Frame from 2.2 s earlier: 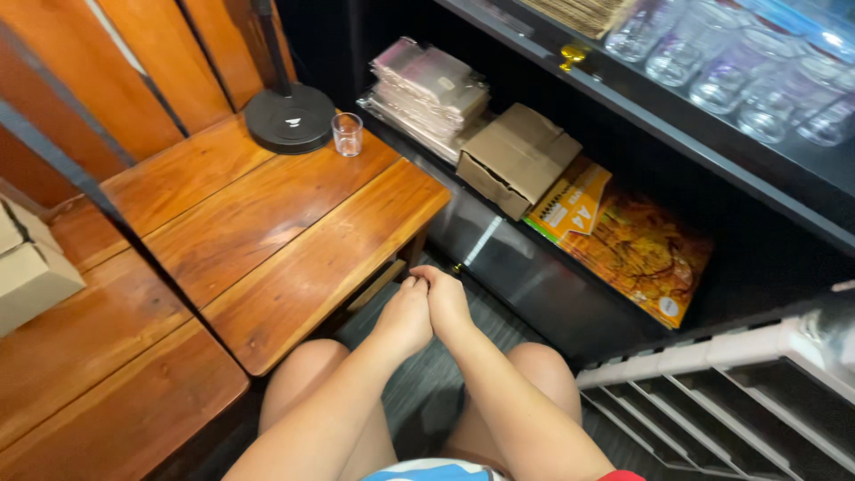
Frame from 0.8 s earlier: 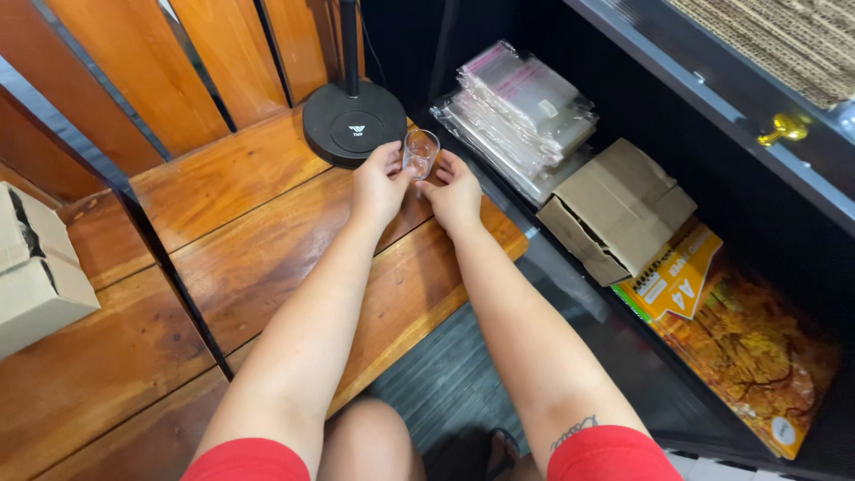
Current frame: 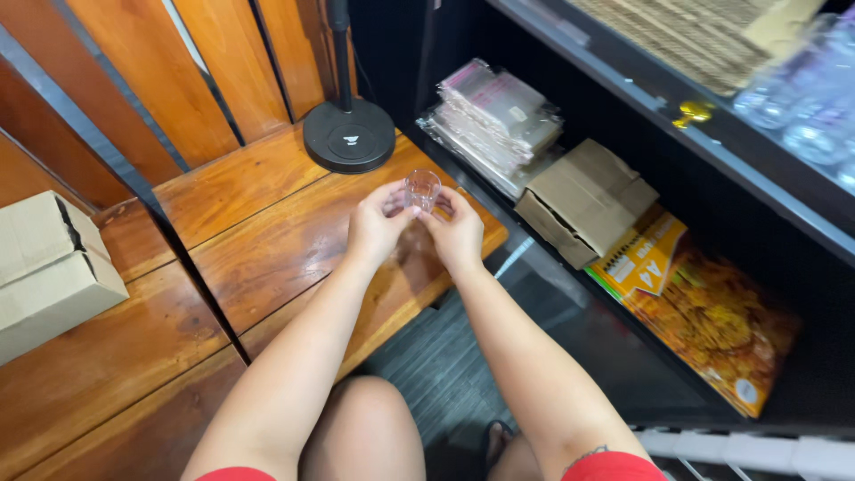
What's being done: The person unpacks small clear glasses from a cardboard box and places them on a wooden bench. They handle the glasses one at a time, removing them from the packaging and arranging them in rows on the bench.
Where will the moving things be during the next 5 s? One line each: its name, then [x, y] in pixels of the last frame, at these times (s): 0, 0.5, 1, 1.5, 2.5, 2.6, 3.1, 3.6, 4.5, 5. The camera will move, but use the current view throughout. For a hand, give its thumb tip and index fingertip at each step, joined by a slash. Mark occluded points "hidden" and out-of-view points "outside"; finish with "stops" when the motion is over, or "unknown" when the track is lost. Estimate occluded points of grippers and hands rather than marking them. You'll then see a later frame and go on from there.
small clear shot glass: [422, 191] [540, 264] outside outside outside outside outside outside hidden hidden
left hand: [420, 209]/[406, 179] [535, 291]/[523, 247] outside outside outside outside [768, 355]/[787, 319] [517, 359]/[516, 337] [455, 415]/[447, 379] [89, 380]/[84, 372]
right hand: [414, 212]/[436, 184] [520, 289]/[558, 254] [843, 333]/outside outside outside outside [789, 346]/[801, 336] [511, 354]/[508, 340] [444, 362]/[442, 361] [268, 331]/[270, 323]

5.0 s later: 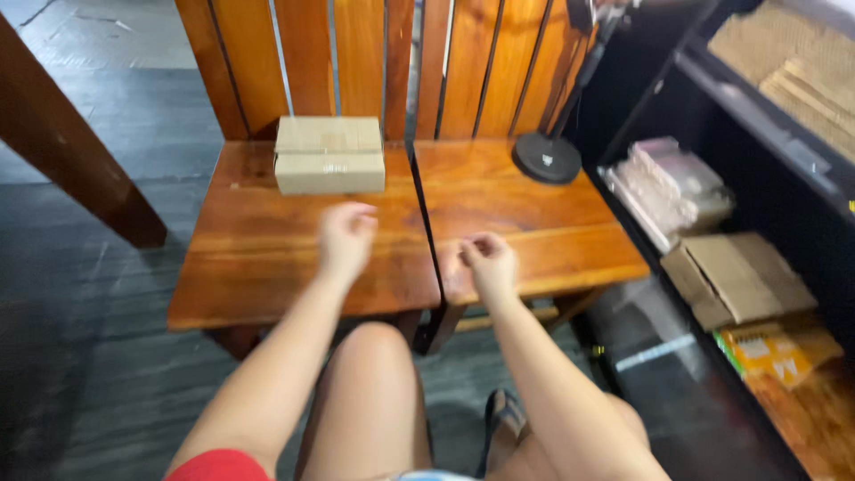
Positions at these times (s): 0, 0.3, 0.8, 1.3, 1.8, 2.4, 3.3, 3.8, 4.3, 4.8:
cardboard box of shot glasses: [330, 154] [330, 154] [328, 152] [400, 180] [478, 222] [481, 234] [483, 239] [476, 236] [477, 233] [468, 231]
left hand: [370, 218]/[372, 212] [268, 166]/[255, 168] [302, 150]/[279, 157] [370, 188]/[347, 191] [457, 231]/[428, 221] [461, 251]/[424, 238] [452, 230]/[448, 209] [424, 180]/[422, 194] [446, 171]/[436, 169] [435, 161]/[420, 178]
right hand: [463, 243]/[466, 239] [386, 192]/[391, 191] [369, 162]/[380, 164] [442, 192]/[453, 188] [523, 240]/[527, 235] [528, 252]/[534, 247] [529, 257]/[543, 243] [530, 257]/[543, 243] [530, 255]/[544, 240] [519, 249]/[534, 233]

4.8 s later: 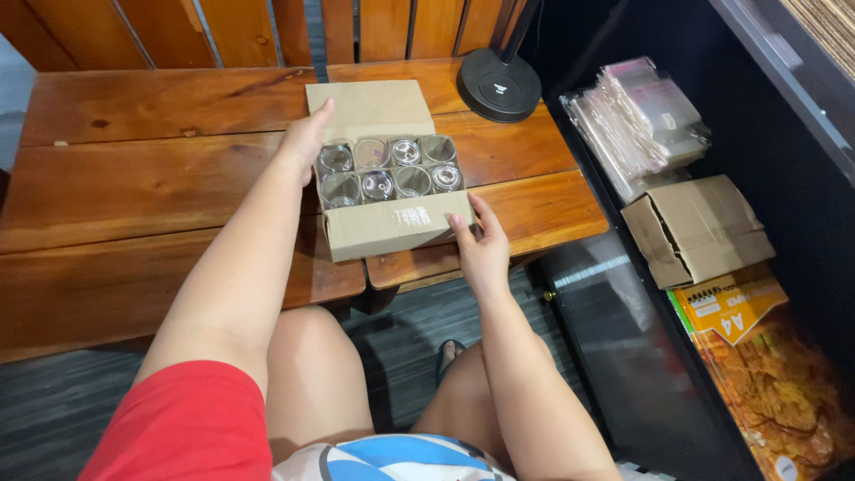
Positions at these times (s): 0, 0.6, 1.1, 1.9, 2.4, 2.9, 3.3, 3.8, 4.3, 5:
cardboard box of shot glasses: [394, 190] [373, 185] [371, 188] [376, 192] [373, 192] [374, 191] [374, 191] [374, 192] [372, 201] [375, 194]
left hand: [338, 98]/[328, 119] [308, 183]/[283, 176] [329, 256]/[302, 220] [315, 219]/[313, 211] [316, 220]/[307, 207] [322, 207]/[311, 203] [309, 191]/[310, 200] [309, 216]/[311, 223] [339, 325]/[335, 340] [393, 362]/[380, 347]
right hand: [455, 214]/[474, 192] [436, 203]/[451, 187] [444, 200]/[452, 186] [446, 195]/[450, 194] [448, 196]/[452, 191] [449, 188]/[452, 194] [445, 179]/[448, 190] [453, 196]/[457, 199] [475, 253]/[478, 273] [421, 318]/[427, 314]

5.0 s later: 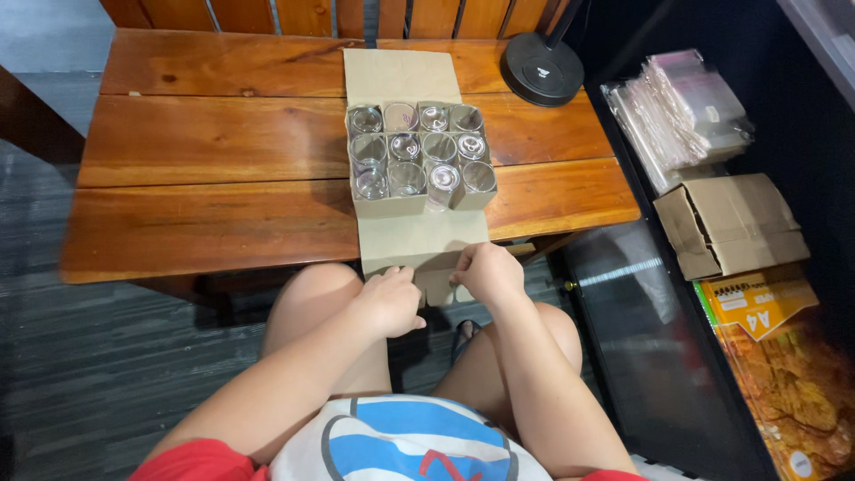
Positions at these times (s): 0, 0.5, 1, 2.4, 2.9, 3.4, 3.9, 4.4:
small clear shot glass: [442, 184] [442, 184] [444, 182] [546, 129] [577, 153] [583, 106] stops
left hand: [422, 323]/[410, 308] [431, 223]/[438, 190] [429, 204]/[429, 173] [561, 146]/[535, 116] [588, 173]/[578, 138] [591, 115]/[578, 98] [594, 117]/[576, 98] [580, 143]/[578, 128]
right hand: [453, 283]/[459, 280] [458, 201]/[468, 189] [447, 204]/[443, 166] [544, 154]/[584, 142] [579, 168]/[602, 145] [584, 115]/[595, 107] [583, 115]/[598, 104] [575, 144]/[590, 120]

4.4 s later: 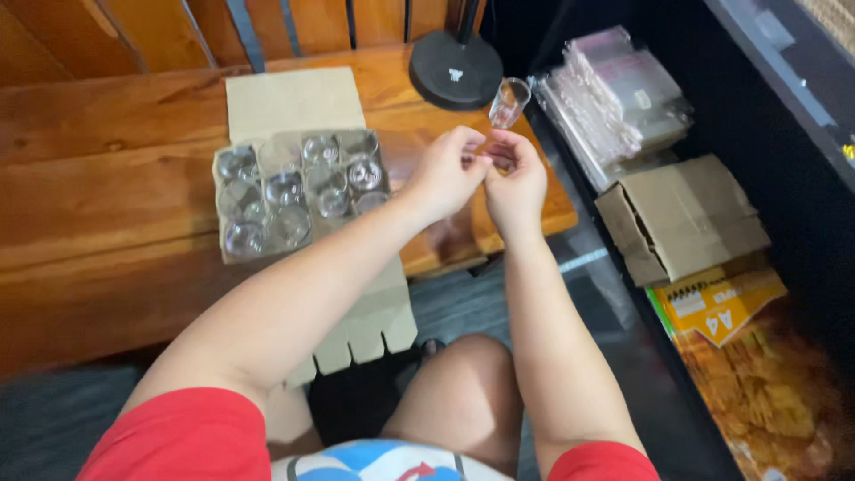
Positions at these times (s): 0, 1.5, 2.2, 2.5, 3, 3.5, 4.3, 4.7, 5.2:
cardboard box of shot glasses: [299, 194] [286, 200] [286, 175] [281, 187] [298, 182] [311, 186] stops
small clear shot glass: [329, 195] [335, 192] [351, 184] [348, 181] [351, 179] [348, 172] [532, 132] [531, 126] [530, 121]
left hand: [485, 157]/[482, 140] [311, 200]/[296, 191] [323, 183]/[317, 164] [309, 187]/[309, 190] [323, 169]/[323, 173] [308, 166]/[317, 136] [506, 141]/[517, 107] [505, 147]/[514, 119] [509, 148]/[514, 115]
right hand: [483, 157]/[494, 129] [336, 192]/[340, 172] [345, 188]/[353, 171] [358, 201]/[358, 160] [337, 201]/[355, 167] [330, 189]/[352, 138] [510, 152]/[557, 115] [517, 136]/[553, 115] [515, 132]/[549, 111]

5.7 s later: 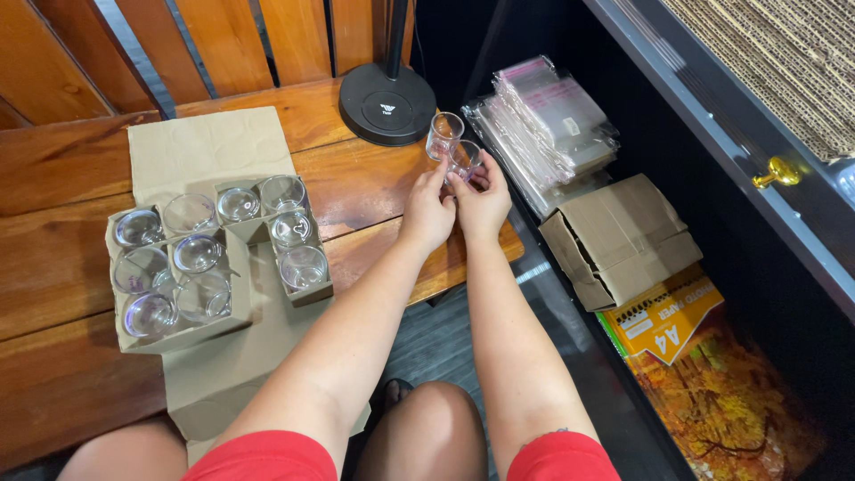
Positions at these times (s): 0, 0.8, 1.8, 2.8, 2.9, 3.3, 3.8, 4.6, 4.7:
cardboard box of shot glasses: [216, 259] [216, 259] [216, 259] [216, 263] [215, 263] [215, 267] [209, 269] [196, 275] [196, 275]
small clear shot glass: [303, 269] [303, 269] hidden [304, 274] [305, 273] [306, 273] [304, 269] [349, 239] [377, 239]
left hand: [448, 199]/[446, 157] [453, 197]/[446, 161] [371, 244]/[368, 228] [298, 294]/[285, 262] [296, 292]/[284, 263] [297, 294]/[285, 264] [299, 288]/[282, 261] [354, 255]/[331, 217] [381, 253]/[362, 212]
right hand: [449, 174]/[484, 151] [449, 173]/[482, 150] [389, 219]/[390, 211] [313, 295]/[319, 247] [315, 293]/[319, 248] [314, 294]/[315, 248] [312, 289]/[309, 245] [338, 266]/[377, 193] [365, 258]/[401, 203]

